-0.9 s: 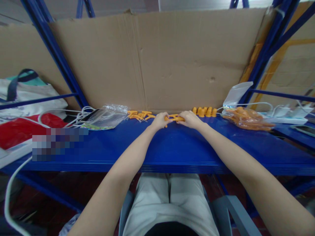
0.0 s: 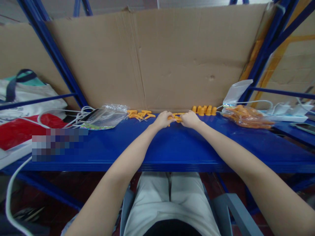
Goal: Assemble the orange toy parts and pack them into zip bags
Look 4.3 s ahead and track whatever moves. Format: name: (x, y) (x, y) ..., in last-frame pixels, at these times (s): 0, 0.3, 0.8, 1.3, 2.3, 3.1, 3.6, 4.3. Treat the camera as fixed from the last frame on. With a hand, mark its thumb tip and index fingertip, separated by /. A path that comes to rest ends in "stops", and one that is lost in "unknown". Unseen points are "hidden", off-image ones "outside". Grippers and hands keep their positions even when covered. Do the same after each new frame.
orange plastic cap: (179, 119) (180, 120) (179, 117) (180, 118) (176, 113) (173, 119) stops
left hand: (174, 120)/(173, 119) (175, 120)/(174, 119) (170, 118)/(168, 119) (170, 118)/(170, 117) (163, 115)/(165, 110) (150, 122)/(150, 116) (148, 120)/(147, 116) (163, 114)/(165, 113)
right hand: (179, 120)/(181, 119) (180, 121)/(182, 122) (178, 120)/(178, 118) (177, 122)/(178, 122) (176, 116)/(176, 112) (174, 122)/(174, 113) (175, 122)/(173, 116) (175, 122)/(173, 116)

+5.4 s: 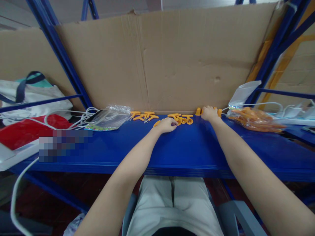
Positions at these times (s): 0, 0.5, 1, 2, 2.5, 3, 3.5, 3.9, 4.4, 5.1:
orange T-handle with metal screw: (157, 123) (157, 124) (163, 123) (169, 119) stops
orange plastic cap: (220, 113) (213, 116) (206, 119) (203, 120) (192, 117) (186, 119) stops
left hand: (175, 126)/(178, 126) (176, 127)/(176, 122) (172, 120)/(172, 121) (168, 123)/(168, 120) (169, 123)/(169, 121) (169, 122)/(170, 119) stops
right hand: (203, 113)/(203, 110) (209, 113)/(208, 111) (202, 119)/(205, 117) (199, 122)/(202, 120) (193, 120)/(189, 115) (186, 122)/(181, 118) (184, 122)/(179, 117) (184, 117)/(185, 116) (182, 117)/(184, 116) (183, 118)/(185, 120)

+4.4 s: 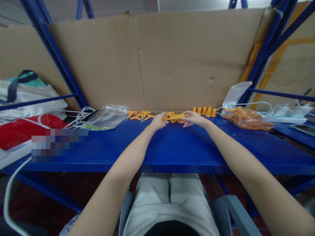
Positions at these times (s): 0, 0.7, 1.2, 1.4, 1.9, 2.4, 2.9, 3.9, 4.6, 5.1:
orange T-handle with metal screw: (166, 119) (167, 119) (167, 119) (167, 118) (167, 119) (167, 119) (176, 105) (180, 115) stops
orange plastic cap: (179, 117) (178, 118) (179, 119) (178, 118) (179, 118) (179, 118) (187, 107) (183, 117) (180, 120) (180, 121)
left hand: (167, 123)/(167, 118) (167, 123)/(167, 118) (167, 123)/(167, 118) (167, 123)/(167, 118) (167, 123)/(167, 118) (167, 122)/(167, 117) (171, 123)/(173, 112) (180, 129)/(182, 123) (173, 126)/(173, 119) (172, 126)/(172, 120)
right hand: (178, 116)/(180, 116) (179, 117)/(181, 119) (179, 116)/(179, 118) (179, 115)/(181, 121) (179, 113)/(181, 121) (179, 112)/(181, 121) (185, 104)/(188, 106) (182, 119)/(181, 115) (179, 123)/(179, 118) (178, 122)/(179, 118)

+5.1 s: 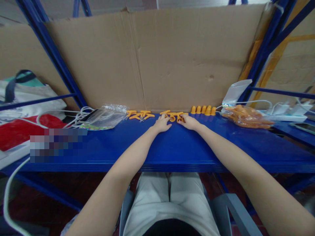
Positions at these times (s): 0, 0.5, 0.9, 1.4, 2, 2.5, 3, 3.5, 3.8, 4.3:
orange T-handle with metal screw: (149, 115) (149, 115) (152, 116) (155, 120) (156, 121) (156, 120) stops
left hand: (171, 125)/(171, 119) (153, 121)/(150, 117) (151, 121)/(152, 120) (156, 121)/(157, 122) (156, 121)/(158, 122) (156, 121)/(158, 122) (158, 121)/(160, 123) stops
right hand: (178, 121)/(179, 117) (176, 121)/(180, 116) (177, 122)/(179, 118) (177, 122)/(179, 118) (194, 114)/(195, 110) (197, 116)/(198, 110) (194, 113)/(192, 104) (194, 114)/(193, 108) (192, 114)/(191, 112) (190, 113)/(190, 111)

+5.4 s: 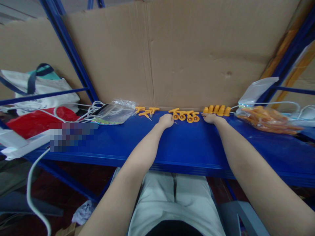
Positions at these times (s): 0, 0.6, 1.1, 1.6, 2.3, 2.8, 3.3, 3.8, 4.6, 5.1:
orange plastic cap: (206, 110) (209, 118) (210, 118) (207, 112) (203, 115) (199, 117) (195, 117) (195, 116) (194, 118) (193, 118)
left hand: (171, 120)/(172, 121) (166, 118)/(169, 114) (164, 120)/(168, 117) (165, 119)/(169, 115) (167, 121)/(170, 119) (173, 119)/(174, 118) stops
right hand: (200, 116)/(200, 114) (206, 122)/(204, 117) (205, 120)/(205, 115) (204, 115)/(202, 114) (205, 118)/(199, 114) (200, 120)/(196, 116) (197, 120)/(192, 116) (198, 118)/(193, 114) (195, 120)/(189, 117) (194, 120)/(187, 118)

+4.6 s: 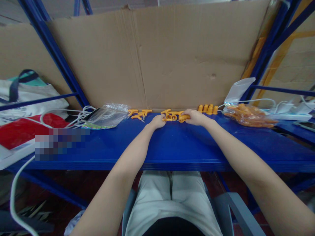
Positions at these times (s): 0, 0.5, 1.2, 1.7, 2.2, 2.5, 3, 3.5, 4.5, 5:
right hand: (186, 119)/(180, 117) (185, 120)/(179, 118) (181, 119)/(178, 112) (180, 113)/(181, 116) (180, 114)/(182, 117) (182, 109)/(185, 120) (181, 112)/(182, 118) (180, 116)/(182, 118) (179, 119)/(183, 122) (182, 112)/(182, 122)

